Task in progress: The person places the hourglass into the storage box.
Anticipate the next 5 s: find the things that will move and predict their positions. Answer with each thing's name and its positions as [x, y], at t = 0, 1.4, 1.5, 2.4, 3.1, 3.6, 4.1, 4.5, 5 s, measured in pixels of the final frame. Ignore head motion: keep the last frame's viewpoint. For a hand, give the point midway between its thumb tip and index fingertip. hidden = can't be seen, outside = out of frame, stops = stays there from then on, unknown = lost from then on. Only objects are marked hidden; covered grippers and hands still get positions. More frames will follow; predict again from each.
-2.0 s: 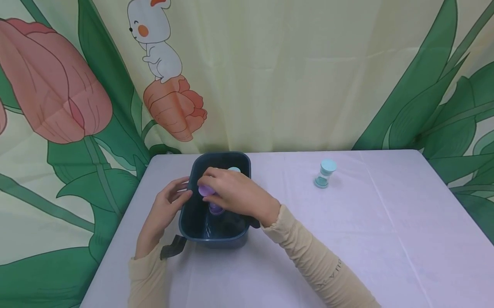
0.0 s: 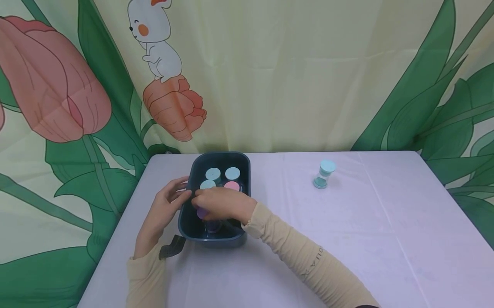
right hand: [201, 216] [229, 198] [232, 196] [258, 189] [286, 177] [303, 171] [314, 169] [319, 168] [322, 168]

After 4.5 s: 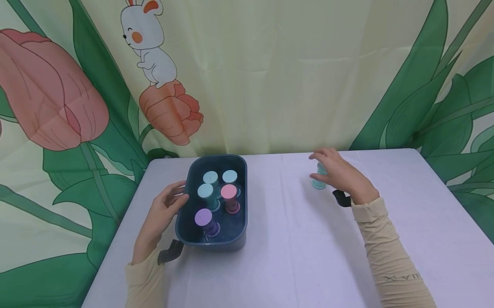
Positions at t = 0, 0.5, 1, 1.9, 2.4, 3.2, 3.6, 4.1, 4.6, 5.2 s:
light teal hourglass: [321, 175] [321, 175] [322, 175] [313, 170] [304, 170] [291, 175] [283, 177] [269, 179] [258, 180] [245, 186]
right hand: [316, 169] [319, 169] [322, 169] [315, 164] [305, 164] [290, 168] [281, 170] [267, 173] [256, 174] [242, 181]

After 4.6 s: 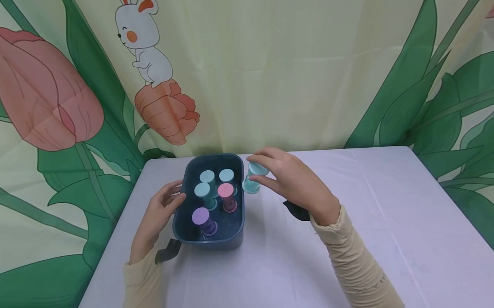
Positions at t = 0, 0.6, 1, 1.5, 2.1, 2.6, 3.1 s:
light teal hourglass: [255, 177] [242, 184] [236, 186] [230, 196] [228, 204] [228, 209] [228, 212]
right hand: [252, 172] [238, 179] [232, 183] [226, 194] [223, 201] [221, 207] [221, 210]

